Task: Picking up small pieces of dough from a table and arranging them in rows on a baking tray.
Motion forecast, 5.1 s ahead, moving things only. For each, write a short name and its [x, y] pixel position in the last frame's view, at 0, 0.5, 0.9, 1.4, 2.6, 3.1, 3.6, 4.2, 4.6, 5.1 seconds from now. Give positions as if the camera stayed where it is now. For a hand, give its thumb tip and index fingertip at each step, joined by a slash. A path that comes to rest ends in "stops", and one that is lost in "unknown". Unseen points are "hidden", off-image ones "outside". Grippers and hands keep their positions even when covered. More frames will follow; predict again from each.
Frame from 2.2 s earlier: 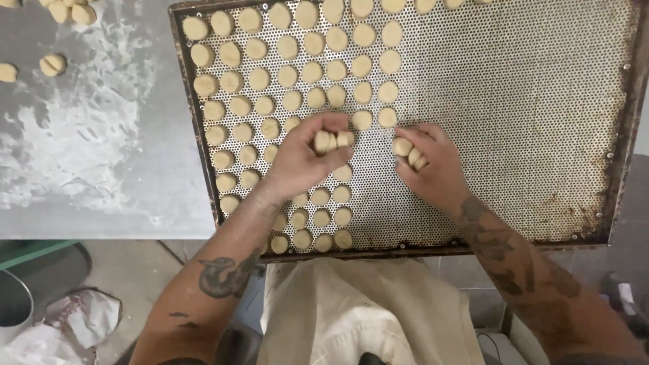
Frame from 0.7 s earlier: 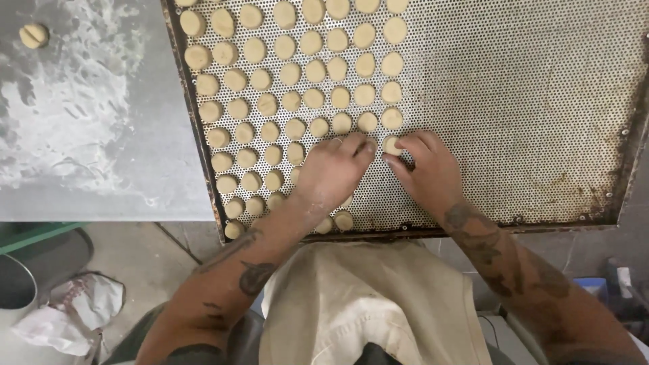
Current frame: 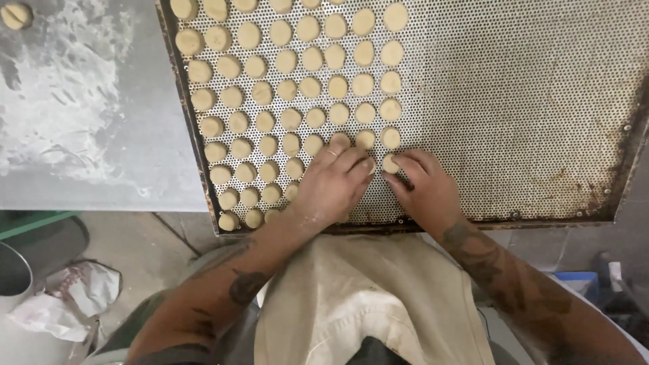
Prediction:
bunch of dough rounds: hidden hidden hidden outside outside outside outside outside [368, 154] [418, 201]
bunch of dough rounds: hidden hidden hidden hidden outside hidden hidden outside outside [313, 186]
left hand: [369, 174]/[372, 161] [275, 149]/[272, 125] outside outside outside outside outside outside outside [336, 202]/[333, 168]
right hand: [389, 173]/[394, 153] [368, 166]/[376, 142] outside outside outside outside outside [182, 18]/outside [361, 171]/[395, 120] [403, 208]/[409, 178]

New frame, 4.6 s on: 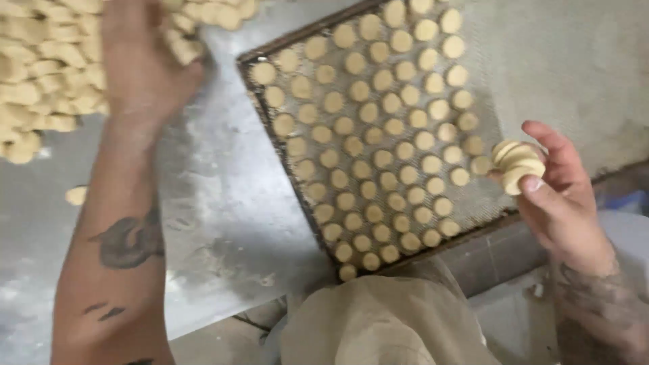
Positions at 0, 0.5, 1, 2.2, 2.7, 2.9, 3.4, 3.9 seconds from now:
bunch of dough rounds: [518, 164] [537, 190] [506, 194] [502, 199] [570, 103] [544, 14] outside [509, 26]
bunch of dough rounds: [182, 43] [462, 212] [478, 196] [485, 202] [471, 110] [483, 32] [481, 6] [482, 37]
left hand: [195, 52]/[162, 25] [487, 218]/[472, 190] [482, 208]/[483, 200] [487, 211]/[489, 198] [489, 111]/[464, 89] [494, 37]/[482, 20] [475, 20]/[479, 4] [487, 44]/[485, 30]
right hand: [527, 181]/[527, 128] [524, 201]/[520, 173] [498, 196]/[494, 186] [496, 196]/[493, 185] [576, 99]/[549, 92] [533, 30]/[531, 9] [505, 10]/outside [502, 37]/[519, 16]

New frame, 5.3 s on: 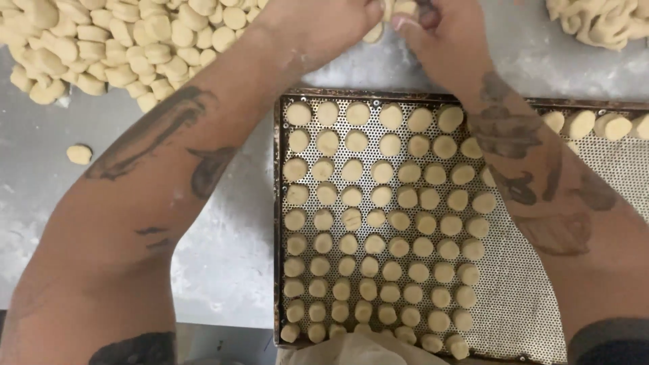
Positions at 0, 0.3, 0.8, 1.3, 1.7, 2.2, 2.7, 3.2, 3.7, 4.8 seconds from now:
bunch of dough rounds: [381, 12] [371, 6] [377, 13] [414, 27] [479, 48] [519, 207] [529, 219] [519, 229] [516, 227] [508, 262]
bunch of dough rounds: [405, 9] [417, 12] [438, 17] [458, 22] outside [561, 215] [582, 234] [554, 239] [557, 240] [539, 257]
left hand: [347, 39]/[365, 17] [363, 31]/[345, 20] [361, 30]/[343, 35] [400, 53]/[422, 13] [475, 66]/[505, 1] [526, 221]/[526, 198] [532, 229]/[551, 203] [523, 244]/[525, 229] [522, 217]/[525, 200] [502, 271]/[515, 256]
right hand: [399, 19]/[424, 29] [394, 36]/[415, 19] [421, 14]/[456, 26] [443, 35]/[479, 33] [648, 256]/outside [542, 216]/[563, 198] [563, 236]/[579, 207] [539, 243]/[550, 233] [550, 240]/[551, 232] [535, 267]/[542, 258]

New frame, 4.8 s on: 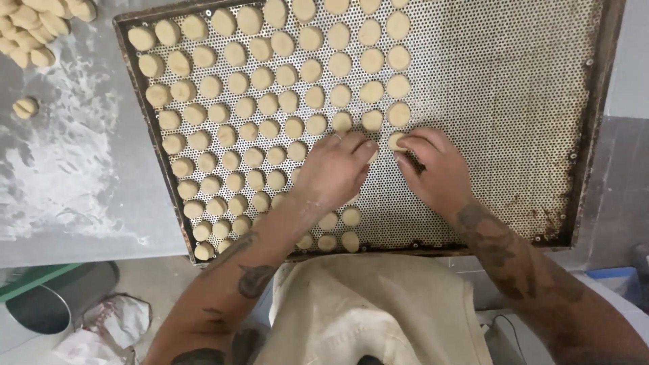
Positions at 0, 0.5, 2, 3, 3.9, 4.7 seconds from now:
bunch of dough rounds: [399, 143] [425, 168] hidden hidden hidden hidden
left hand: [369, 164]/[375, 145] [365, 174]/[377, 160] [150, 173]/[148, 161] [88, 49]/[91, 35] [44, 14]/outside [75, 31]/outside
right hand: [398, 154]/[400, 142] [406, 174]/[410, 155] [351, 158]/[355, 144] [81, 5]/outside outside outside

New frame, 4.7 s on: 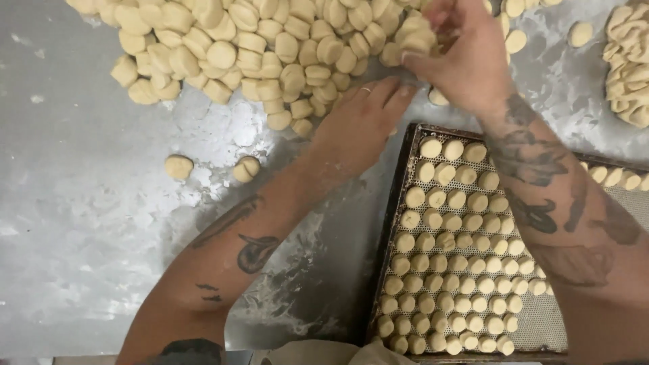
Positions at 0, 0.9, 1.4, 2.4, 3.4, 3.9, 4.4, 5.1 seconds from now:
bunch of dough rounds: [416, 36] [494, 140] [575, 317] [567, 319] [561, 339] [591, 354] [578, 357] hidden
bunch of dough rounds: hidden [387, 135] [441, 213] [543, 314] [549, 342] [559, 353] [549, 361] [540, 353]
left hand: [372, 126]/[409, 89] [374, 141]/[400, 109] [449, 234]/[441, 176] [542, 327]/[537, 310] [549, 350]/[556, 336] [559, 362]/[572, 340] [553, 356]/[549, 344] [546, 355]/[540, 340]
right hand: [403, 56]/[426, 25] [472, 153]/[516, 127] [571, 332]/[572, 300] [557, 320]/[567, 312] [549, 339]/[565, 333] [579, 353]/[587, 342] [568, 357]/[573, 349] [549, 349]/[554, 339]

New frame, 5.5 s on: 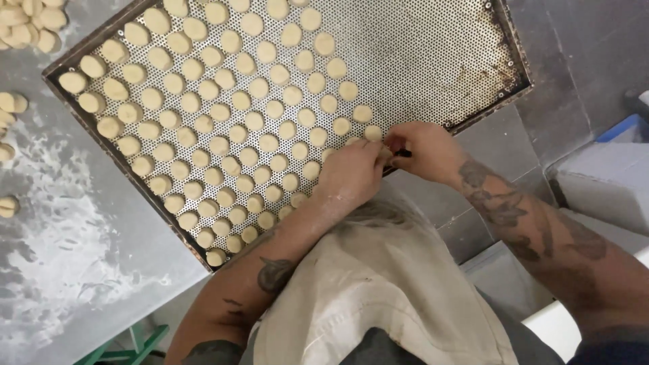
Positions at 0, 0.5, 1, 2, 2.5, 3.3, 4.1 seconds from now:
bunch of dough rounds: hidden [397, 165] [395, 167] [389, 171] [391, 169] [396, 167] [385, 152]
bunch of dough rounds: [365, 171] [365, 174] [351, 174] [359, 180] [355, 181] [364, 180] hidden
left hand: [384, 160]/[379, 153] [375, 186]/[368, 149] [350, 187]/[345, 157] [352, 186]/[356, 167] [360, 182]/[360, 157] [380, 193]/[380, 143] [365, 170]/[362, 163]
right hand: [392, 163]/[391, 148] [371, 176]/[371, 154] [362, 172]/[348, 155] [353, 197]/[346, 155] [366, 179]/[353, 159] [362, 180]/[345, 152] [387, 154]/[385, 141]

